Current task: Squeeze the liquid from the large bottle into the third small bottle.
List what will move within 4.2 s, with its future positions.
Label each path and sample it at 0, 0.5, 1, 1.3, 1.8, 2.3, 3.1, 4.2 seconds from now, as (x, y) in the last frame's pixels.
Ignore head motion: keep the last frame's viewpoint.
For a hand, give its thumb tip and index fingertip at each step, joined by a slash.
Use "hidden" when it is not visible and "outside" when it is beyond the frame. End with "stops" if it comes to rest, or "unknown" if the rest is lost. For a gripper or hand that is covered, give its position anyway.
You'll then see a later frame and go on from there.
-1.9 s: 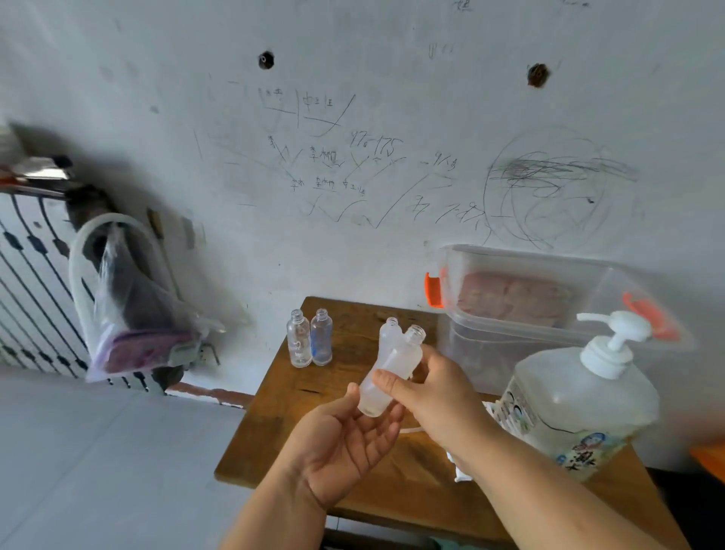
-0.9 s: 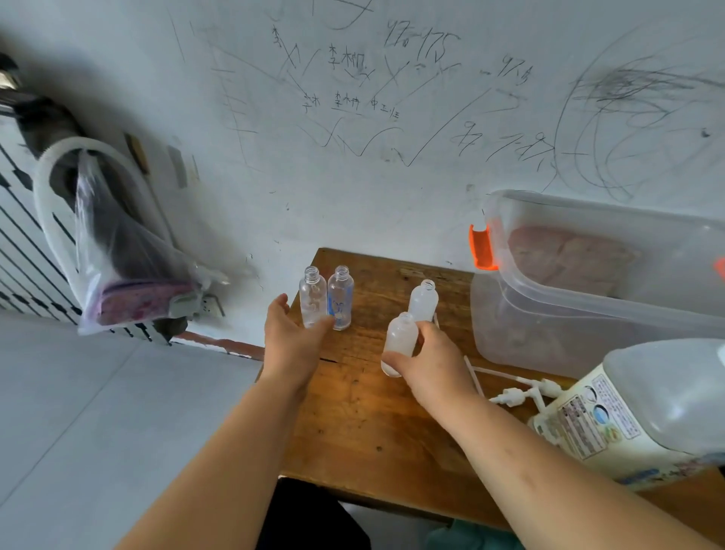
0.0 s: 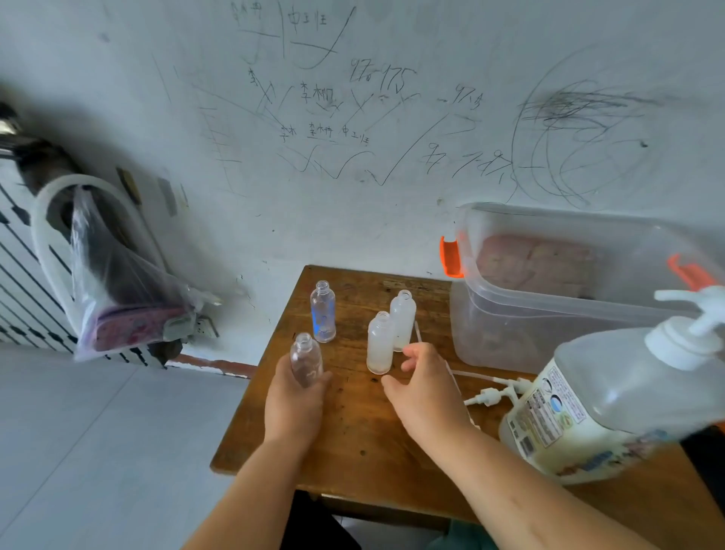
small clear bottle with white heart print: (306, 362) (439, 325) (544, 326) (563, 327) (561, 318) (571, 325) (569, 331) (578, 313)
left hand: (330, 368)/(304, 353) (470, 363)/(440, 330) (555, 365)/(520, 308) (563, 361)/(540, 296) (583, 345)/(526, 287) (516, 326)/(518, 321) (520, 327)/(523, 326) (526, 294)/(520, 300)
right hand: (384, 367)/(404, 336) (544, 296)/(544, 267) (689, 213)/(721, 256) (656, 224)/(638, 241) (656, 251)/(638, 270) (658, 197)/(643, 240) (651, 247)/(632, 207) (660, 228)/(627, 223)

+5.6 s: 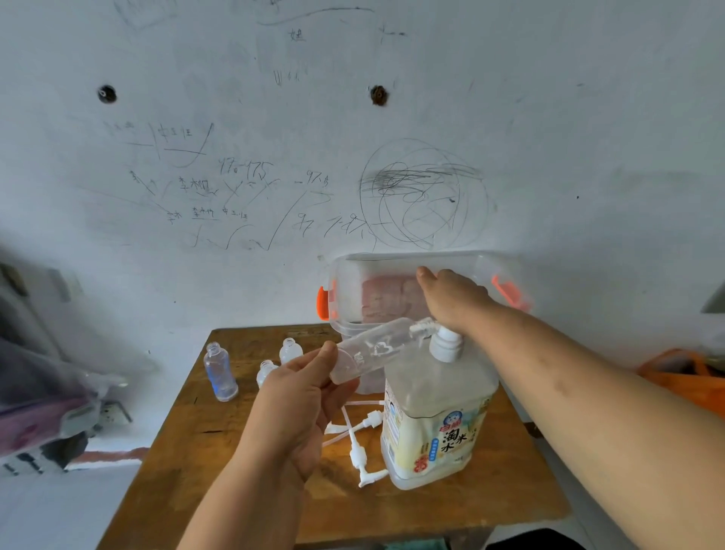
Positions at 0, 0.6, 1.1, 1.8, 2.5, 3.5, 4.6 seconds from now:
right hand: (433, 285)/(426, 272) (439, 281)/(426, 257) (428, 261)/(420, 258) (430, 290)/(417, 258) (437, 286)/(425, 273) (434, 281)/(423, 274) (429, 265)/(422, 260)

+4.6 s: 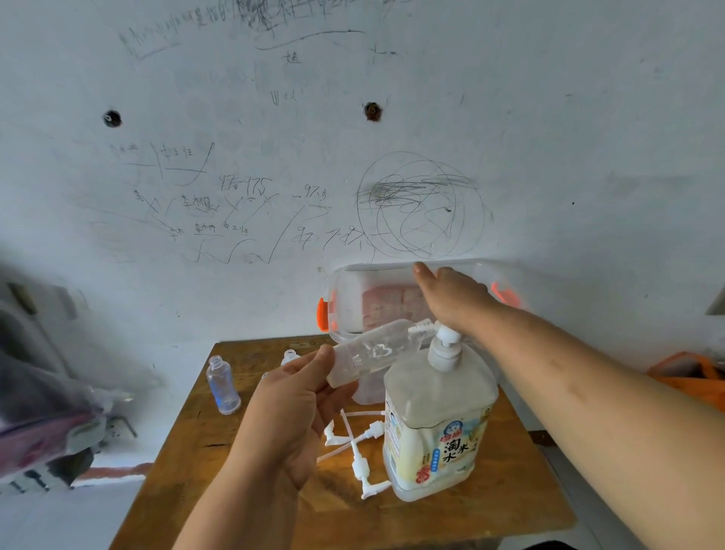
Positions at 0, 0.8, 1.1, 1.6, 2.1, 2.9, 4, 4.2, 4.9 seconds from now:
right hand: (424, 275)/(418, 269) (425, 286)/(414, 272) (426, 284)/(414, 271) (430, 297)/(417, 282) (431, 288)/(418, 268) (426, 283)/(420, 276) (432, 290)/(425, 282) (431, 296)/(423, 294) (435, 300)/(423, 284)

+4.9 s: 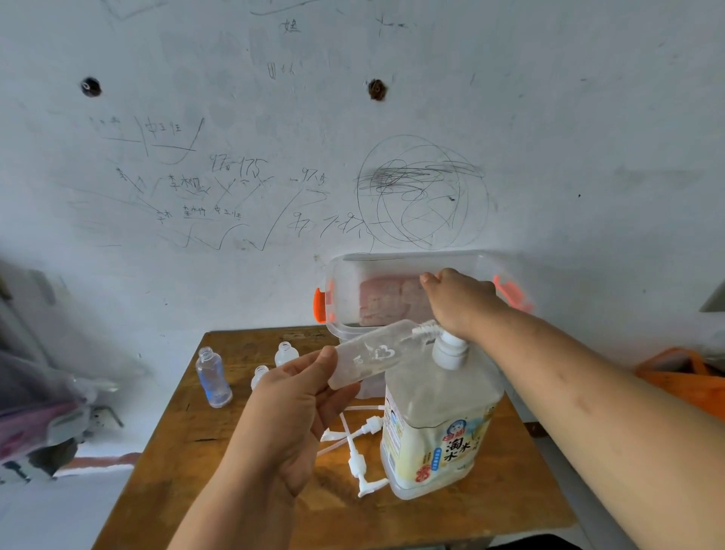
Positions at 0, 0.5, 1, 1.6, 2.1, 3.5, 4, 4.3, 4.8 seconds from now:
right hand: (440, 293)/(427, 276) (430, 274)/(419, 256) (439, 297)/(422, 279) (440, 290)/(426, 272) (429, 263)/(421, 258) (439, 294)/(427, 274) (434, 267)/(425, 260) (444, 286)/(432, 273) (430, 260)/(426, 262)

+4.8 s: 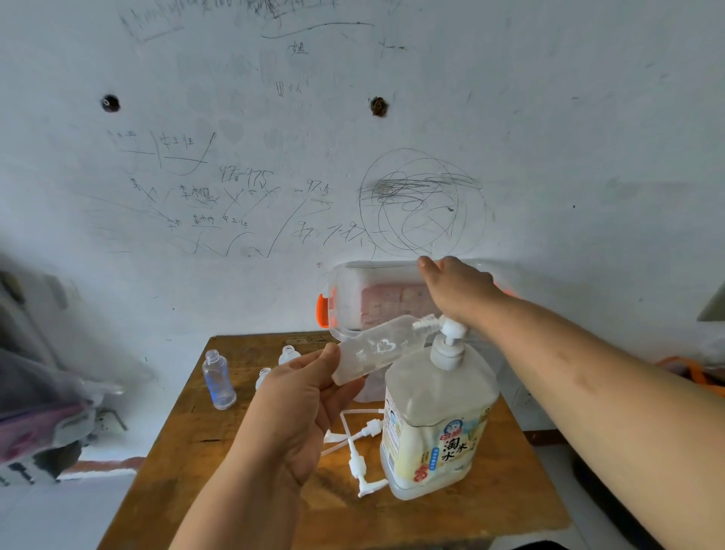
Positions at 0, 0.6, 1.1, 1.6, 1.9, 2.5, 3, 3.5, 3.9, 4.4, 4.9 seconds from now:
small clear bottle with white heart print: (377, 347) (377, 357) (376, 349) (377, 360) (378, 352) (379, 361) (379, 356) (380, 352) (380, 355) (380, 353) (379, 359)
left hand: (341, 350)/(349, 352) (343, 359)/(350, 365) (341, 349)/(349, 353) (344, 362)/(353, 371) (344, 351)/(356, 365) (344, 360)/(356, 375) (344, 356)/(357, 369) (345, 356)/(354, 366) (347, 359)/(357, 366) stops
right hand: (428, 267)/(424, 269) (438, 298)/(431, 287) (434, 287)/(426, 277) (433, 294)/(426, 282) (434, 278)/(428, 270) (428, 280)/(428, 285) (441, 294)/(433, 282) (433, 270)/(424, 268) (438, 294)/(430, 283) (429, 268)/(423, 264) (444, 302)/(428, 285)

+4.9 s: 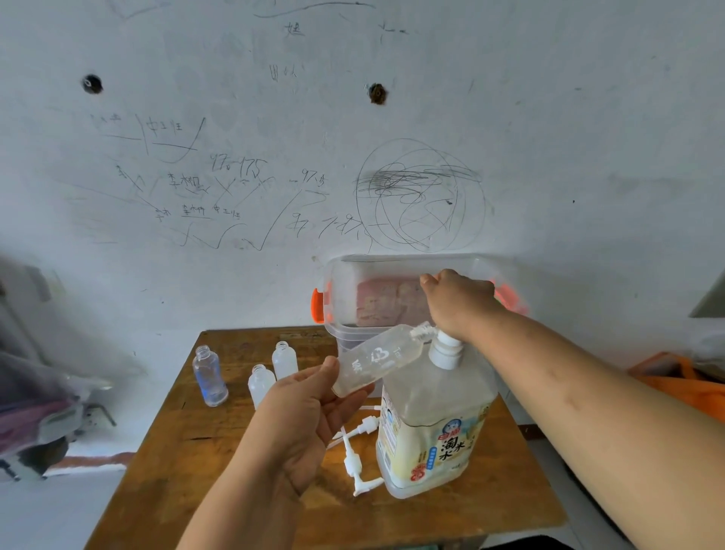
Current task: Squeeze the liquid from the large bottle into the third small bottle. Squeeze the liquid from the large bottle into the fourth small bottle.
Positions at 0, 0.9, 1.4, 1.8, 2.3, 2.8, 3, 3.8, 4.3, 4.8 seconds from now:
small clear bottle with white heart print: (376, 357) (377, 356) (375, 360) (371, 363) (362, 364) (332, 347) (307, 354) (276, 416) (273, 419) (271, 432)
left hand: (343, 362)/(351, 369) (343, 362)/(353, 369) (345, 370)/(350, 378) (344, 377)/(356, 383) (347, 388)/(368, 383) (315, 378)/(341, 366) (289, 385)/(320, 372) (195, 441)/(200, 440) (208, 400)/(176, 395) (229, 374)/(205, 363)
right hand: (443, 297)/(426, 280) (440, 295)/(425, 278) (438, 266)/(432, 261) (437, 256)/(430, 261) (452, 256)/(444, 249) (417, 210)/(422, 201) (326, 284)/(346, 240) (244, 420)/(278, 378) (243, 437)/(276, 381) (301, 432)/(316, 382)

